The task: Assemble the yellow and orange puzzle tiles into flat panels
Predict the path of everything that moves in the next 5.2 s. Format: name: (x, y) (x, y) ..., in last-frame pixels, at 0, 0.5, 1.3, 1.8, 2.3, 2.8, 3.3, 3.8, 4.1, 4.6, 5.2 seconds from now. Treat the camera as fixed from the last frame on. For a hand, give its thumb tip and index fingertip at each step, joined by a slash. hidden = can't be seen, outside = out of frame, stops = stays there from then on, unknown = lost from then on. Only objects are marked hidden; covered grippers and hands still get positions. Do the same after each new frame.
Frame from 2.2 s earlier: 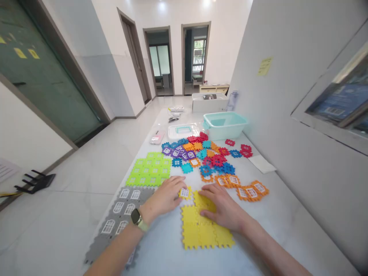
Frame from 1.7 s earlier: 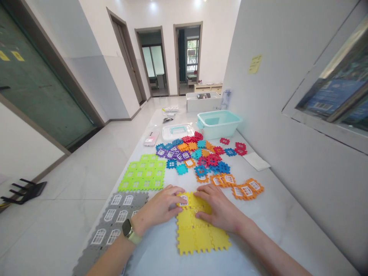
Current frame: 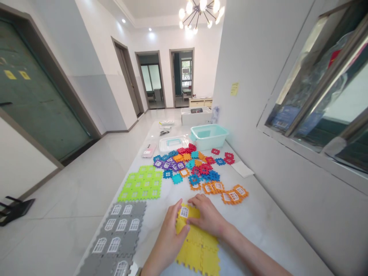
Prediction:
yellow puzzle panel: (198, 243) (207, 258) (172, 236) (163, 230) (161, 228) (160, 228) (158, 229) (159, 228) (159, 228) (151, 238) (148, 241)
yellow window tile: (184, 212) (188, 231) (164, 219) (151, 212) (149, 211) (148, 212) (147, 212) (149, 211) (149, 211) (141, 219) (139, 220)
gray puzzle panel: (115, 239) (115, 239) (115, 239) (118, 242) (118, 241) (117, 240) (116, 239) (117, 237) (115, 236) (105, 246) (95, 249)
left hand: (184, 226)/(182, 202) (193, 271)/(192, 246) (134, 256)/(139, 237) (134, 243)/(137, 219) (133, 244)/(137, 220) unknown
right hand: (188, 222)/(188, 207) (188, 231)/(187, 224) (150, 246)/(151, 216) (148, 268)/(151, 221) (143, 266)/(148, 219) unknown

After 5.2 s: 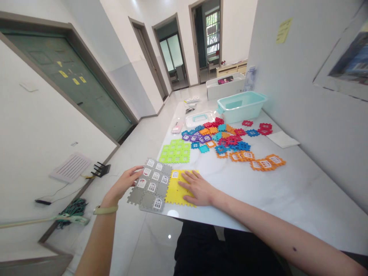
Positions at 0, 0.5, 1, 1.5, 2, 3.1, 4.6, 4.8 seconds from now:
yellow puzzle panel: (183, 188) (184, 190) (186, 188) (198, 189) (201, 187) (194, 176) (191, 171) (189, 171)
yellow window tile: (175, 175) (177, 177) hidden hidden hidden (185, 165) (182, 161) (183, 161)
gray puzzle panel: (151, 185) (158, 186) (156, 185) (158, 188) (160, 188) (162, 182) (162, 175) (162, 175)
left hand: (146, 171)/(147, 168) (164, 168)/(162, 160) (162, 173)/(165, 158) (156, 178)/(158, 169) (166, 185)/(165, 173) (172, 180)/(168, 170) (183, 170)/(177, 156) (212, 171)/(213, 153)
right hand: (184, 199)/(178, 183) (184, 201)/(181, 185) (171, 203)/(171, 179) (186, 205)/(181, 181) (189, 202)/(184, 180) (182, 184)/(182, 166) (242, 162)/(237, 151) (269, 172)/(259, 158)

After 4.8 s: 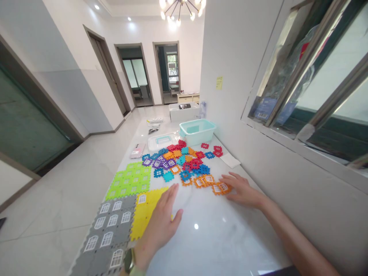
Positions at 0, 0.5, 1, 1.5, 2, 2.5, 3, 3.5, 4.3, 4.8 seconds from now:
orange window tile: (224, 186) (212, 195) (196, 206) (197, 211) (196, 209) (192, 211) (190, 211) (191, 210) (186, 204) (188, 206)
orange window tile: (228, 181) (228, 181) (228, 181) (224, 179) (226, 179) (204, 207) (203, 209) (203, 208) (197, 201) (199, 203)
orange window tile: (217, 189) (217, 189) (217, 189) (217, 189) (217, 189) (217, 189) (217, 189) (217, 189) (217, 195) (211, 200)
left hand: (177, 208)/(178, 185) (194, 207)/(200, 189) (203, 214)/(197, 206) (200, 223)/(199, 207) (199, 221)/(199, 201) (196, 220)/(197, 203) (195, 221)/(198, 208) (195, 220)/(199, 207) (188, 212)/(191, 200) (191, 215)/(194, 203)
right hand: (227, 195)/(218, 180) (224, 183)/(218, 182) (205, 201)/(196, 198) (222, 183)/(220, 176) (226, 184)/(224, 173) (208, 211)/(199, 202) (208, 215)/(198, 208) (207, 214)/(197, 208) (221, 198)/(214, 188) (215, 206)/(208, 199)

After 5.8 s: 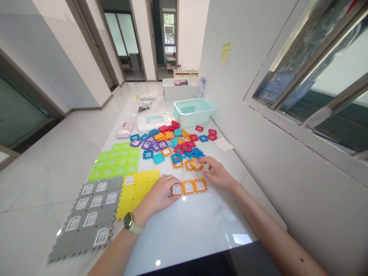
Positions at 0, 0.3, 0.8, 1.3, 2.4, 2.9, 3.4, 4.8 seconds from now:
orange window tile: (197, 164) (200, 166) (205, 168) (206, 162) (215, 180) (214, 180) (212, 183) hidden
orange window tile: (189, 165) (189, 165) (189, 165) (189, 165) (189, 165) (189, 165) (189, 165) (197, 166)
right hand: (203, 172)/(197, 164) (196, 170)/(197, 167) (204, 173)/(201, 164) (204, 163)/(201, 160) (218, 188)/(208, 178) (215, 185)/(211, 182) (214, 188)/(210, 177) (199, 172)/(192, 159)

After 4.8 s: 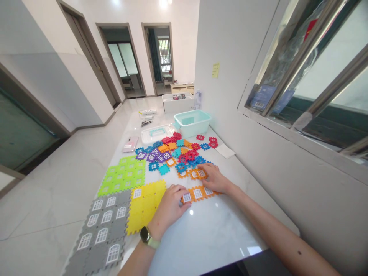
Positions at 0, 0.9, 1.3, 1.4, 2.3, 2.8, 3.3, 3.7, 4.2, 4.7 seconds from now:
orange window tile: (202, 173) (192, 193) (189, 211) (189, 211) (189, 209) (191, 210) (191, 216) (190, 222) (185, 221) (187, 221)
orange window tile: (194, 175) (194, 175) (194, 175) (194, 175) (194, 175) (194, 175) (194, 175) (190, 175) (194, 184) (194, 209)
left hand: (189, 204)/(191, 194) (187, 193)/(189, 188) (183, 206)/(188, 208) (183, 203)/(186, 204) (203, 241)/(199, 211) (206, 241)/(201, 211) (205, 247)/(203, 219) (202, 253)/(200, 222) (190, 223)/(185, 204) (191, 211)/(187, 205)
right hand: (204, 179)/(196, 167) (192, 187)/(199, 195) (198, 184)/(202, 191) (197, 185)/(200, 193) (196, 190)/(193, 186) (197, 191)/(192, 186) (205, 176)/(197, 174) (190, 178)/(188, 173) (197, 177)/(194, 173) (201, 217)/(196, 203)

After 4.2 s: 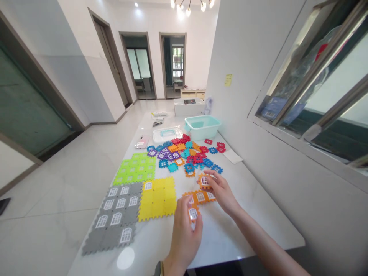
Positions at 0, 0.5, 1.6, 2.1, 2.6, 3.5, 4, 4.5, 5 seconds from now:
orange window tile: (204, 181) (204, 202) (205, 207) stops
orange window tile: (190, 174) (190, 174) (190, 174) (190, 174) (190, 174) (199, 176) (216, 200) (217, 206) (217, 207)
left hand: (198, 216)/(194, 199) (199, 205)/(195, 200) (196, 228)/(206, 215) (197, 230)/(206, 215) (194, 230)/(205, 214) (194, 229)/(204, 214) (195, 227)/(204, 213) (205, 224)/(209, 213) (205, 226)/(216, 210)
right hand: (207, 175)/(203, 172) (210, 211)/(205, 198) (211, 218)/(203, 211) (210, 217)/(200, 210) unknown

